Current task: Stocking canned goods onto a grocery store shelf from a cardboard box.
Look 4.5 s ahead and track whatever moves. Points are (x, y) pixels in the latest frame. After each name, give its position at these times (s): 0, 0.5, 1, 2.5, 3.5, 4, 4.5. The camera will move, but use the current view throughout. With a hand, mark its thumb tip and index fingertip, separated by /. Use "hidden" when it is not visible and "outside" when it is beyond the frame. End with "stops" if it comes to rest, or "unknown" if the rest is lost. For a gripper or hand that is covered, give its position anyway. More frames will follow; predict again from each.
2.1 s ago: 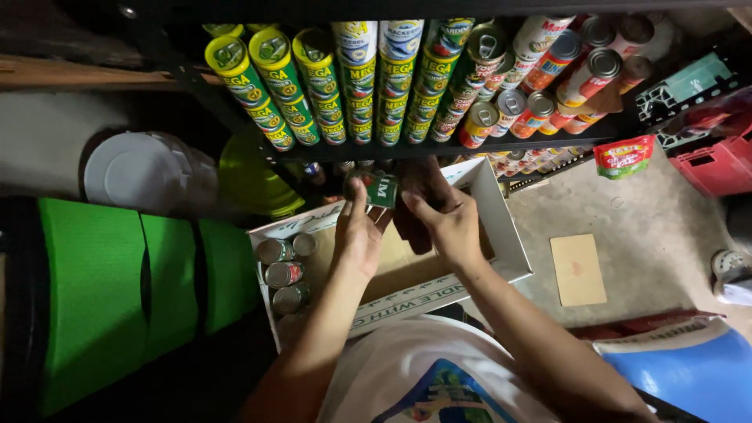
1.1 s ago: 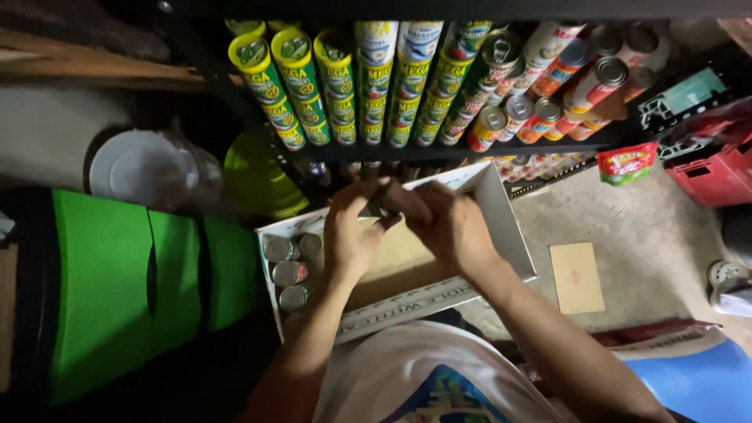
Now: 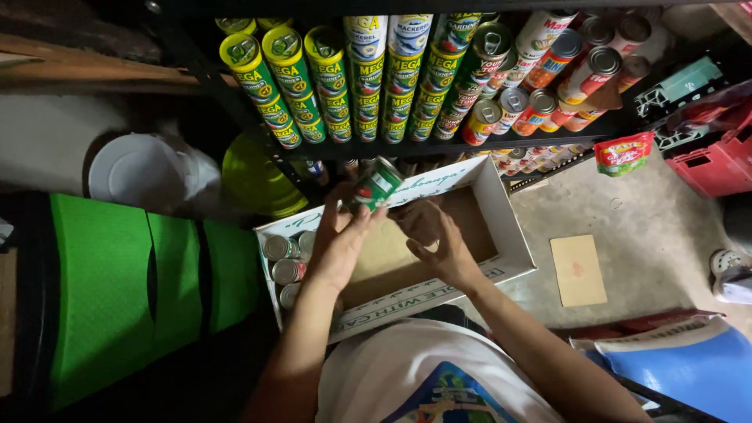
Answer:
brown wiping cloth: (417, 221) (426, 237) (426, 237) (426, 237) (426, 237) (426, 237) (413, 230)
green KIM can: (376, 184) (403, 204) (409, 123) outside hidden hidden hidden
left hand: (366, 207)/(353, 185) (413, 235)/(386, 199) (410, 182)/(384, 112) outside outside (305, 246)/(320, 216) (337, 293)/(328, 277)
right hand: (406, 243)/(426, 199) (418, 211)/(417, 179) (439, 159)/(446, 87) outside unknown

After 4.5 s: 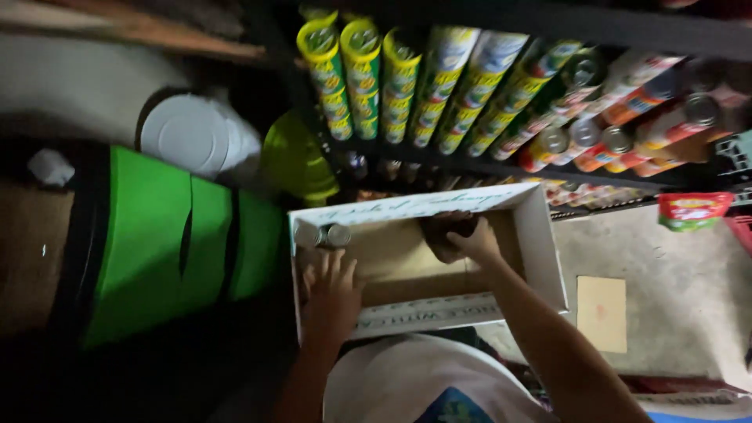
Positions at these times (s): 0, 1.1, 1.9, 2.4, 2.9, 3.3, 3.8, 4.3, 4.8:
brown wiping cloth: (445, 234) (468, 259) (432, 216) (430, 209) (414, 214) (432, 206) (417, 222) (435, 241) (448, 228)
green KIM can: (337, 236) (405, 248) (406, 230) (402, 222) (400, 216) (398, 211) (393, 230) (397, 195) (395, 194)
left hand: (360, 283)/(355, 265) (393, 246)/(386, 232) (396, 209)/(410, 207) (389, 202)/(408, 207) (390, 184)/(405, 186) (382, 180)/(402, 184) (400, 172)/(412, 181) (388, 166)/(393, 165) (396, 198)/(406, 198)
right hand: (448, 236)/(474, 222) (459, 243)/(456, 235) (430, 242)/(416, 188) (405, 224)/(415, 196) (402, 237)/(410, 191) (412, 227)/(418, 193) (418, 262)/(404, 231) (408, 227)/(404, 219) (424, 242)/(441, 238)

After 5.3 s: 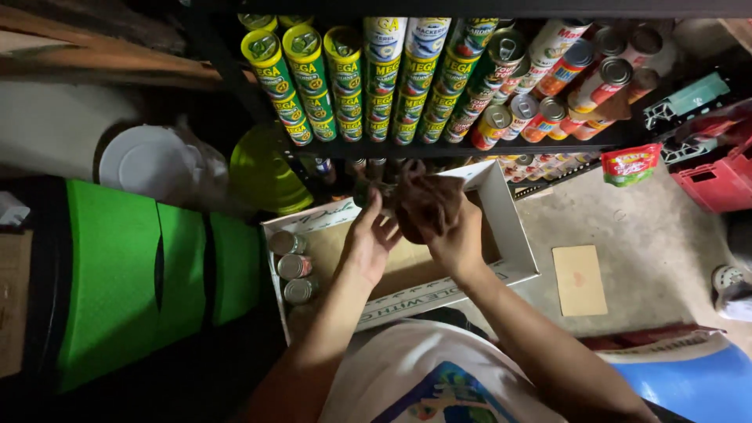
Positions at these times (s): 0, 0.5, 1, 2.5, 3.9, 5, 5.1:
brown wiping cloth: (428, 203) (422, 227) (395, 221) (433, 222) (519, 318) hidden hidden
left hand: (375, 196)/(381, 199) (385, 193)/(373, 177) (387, 208)/(390, 187) (392, 215)/(367, 183) unknown
right hand: (416, 226)/(427, 212) (405, 230)/(425, 216) (402, 252)/(414, 247) (416, 240)/(428, 209) unknown

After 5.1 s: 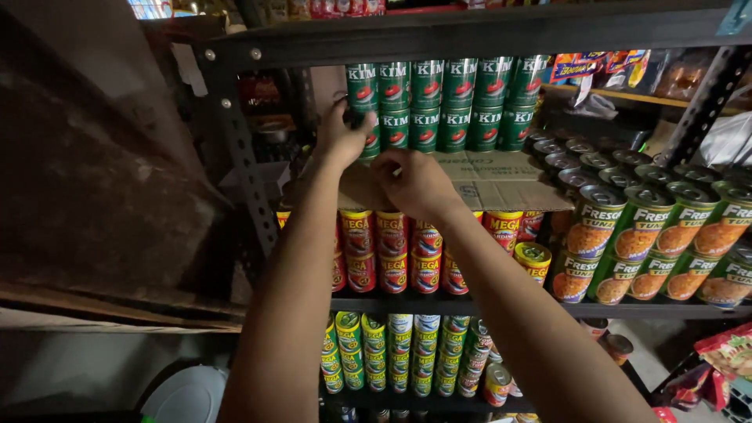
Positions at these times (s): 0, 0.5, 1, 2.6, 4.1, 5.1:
left hand: (374, 113)/(357, 102) (374, 134)/(350, 119) (370, 133)/(341, 124) outside outside outside
right hand: (383, 178)/(375, 169) (383, 179)/(375, 167) (381, 176)/(372, 169) outside outside outside

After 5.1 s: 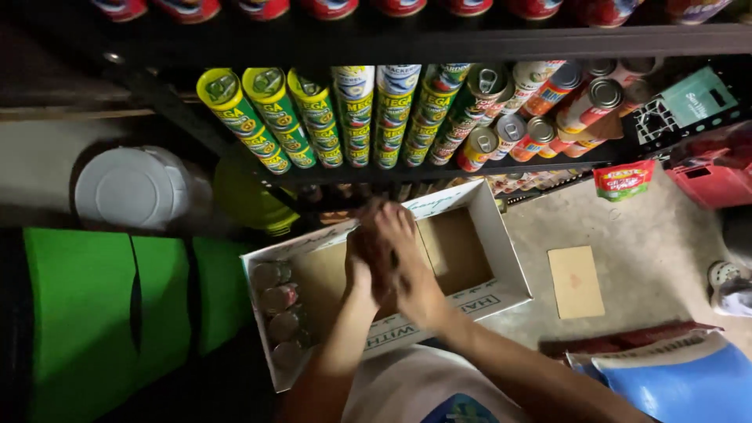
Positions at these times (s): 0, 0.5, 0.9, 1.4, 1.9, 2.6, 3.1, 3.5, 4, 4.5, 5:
brown wiping cloth: (378, 235) (353, 252) (348, 250) (347, 249) (406, 265) (481, 217) (472, 220) (461, 202) (415, 241) (423, 233) (459, 228)
green KIM can: (422, 277) (436, 281) stops
red-label can: hidden hidden hidden hidden (372, 221) (407, 223) (410, 213) (410, 222) (392, 232) (386, 237) (403, 226)
left hand: (356, 240)/(364, 228) (353, 249)/(360, 236) (400, 248)/(399, 221) (378, 233)/(397, 214) (349, 213)/(375, 219) (416, 219)/(413, 219) (429, 214)/(406, 201) (424, 240)/(410, 216) (405, 251)/(390, 231) (386, 257)/(380, 240) (421, 256)/(399, 198)
right hand: (389, 269)/(376, 212) (381, 296)/(349, 247) (368, 292)/(344, 240) (378, 286)/(347, 239) (434, 279)/(428, 270) (446, 238)/(477, 243) (445, 248)/(450, 241) (443, 229)/(455, 212) (415, 266)/(427, 252) (424, 250)/(444, 243) (442, 260)/(456, 240)

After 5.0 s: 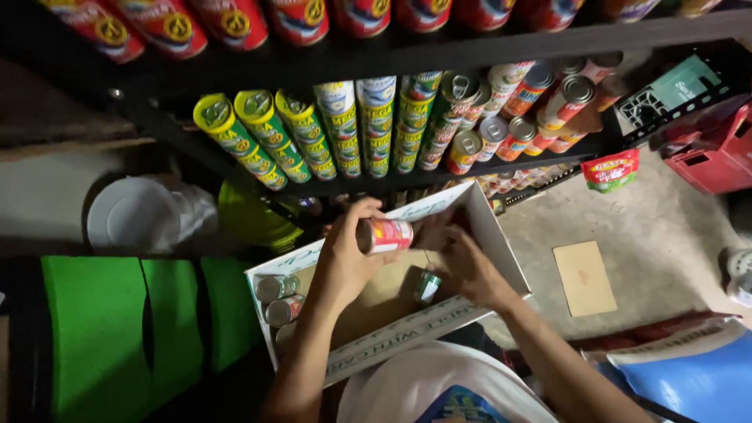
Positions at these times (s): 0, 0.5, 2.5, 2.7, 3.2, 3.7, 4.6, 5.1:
brown wiping cloth: (438, 231) (445, 221) (445, 221) (445, 221) (433, 231) (436, 222) (374, 291) (382, 285)
green KIM can: (427, 287) (427, 287) (427, 287) (427, 287) (399, 298) (393, 285) hidden hidden
red-label can: (385, 235) (409, 215) hidden hidden hidden hidden hidden hidden
left hand: (405, 262)/(379, 208) (399, 249)/(375, 199) (403, 289)/(406, 272) (413, 306)/(390, 293) (395, 297)/(392, 306) (382, 275)/(394, 282) (368, 238)/(383, 232) (361, 246)/(374, 235)
right hand: (430, 265)/(443, 245) (432, 213)/(392, 227) (413, 289)/(411, 281) (406, 295)/(408, 284) (432, 241)/(445, 251) (440, 248)/(439, 240) (389, 278)/(371, 241) (379, 267)/(372, 227)

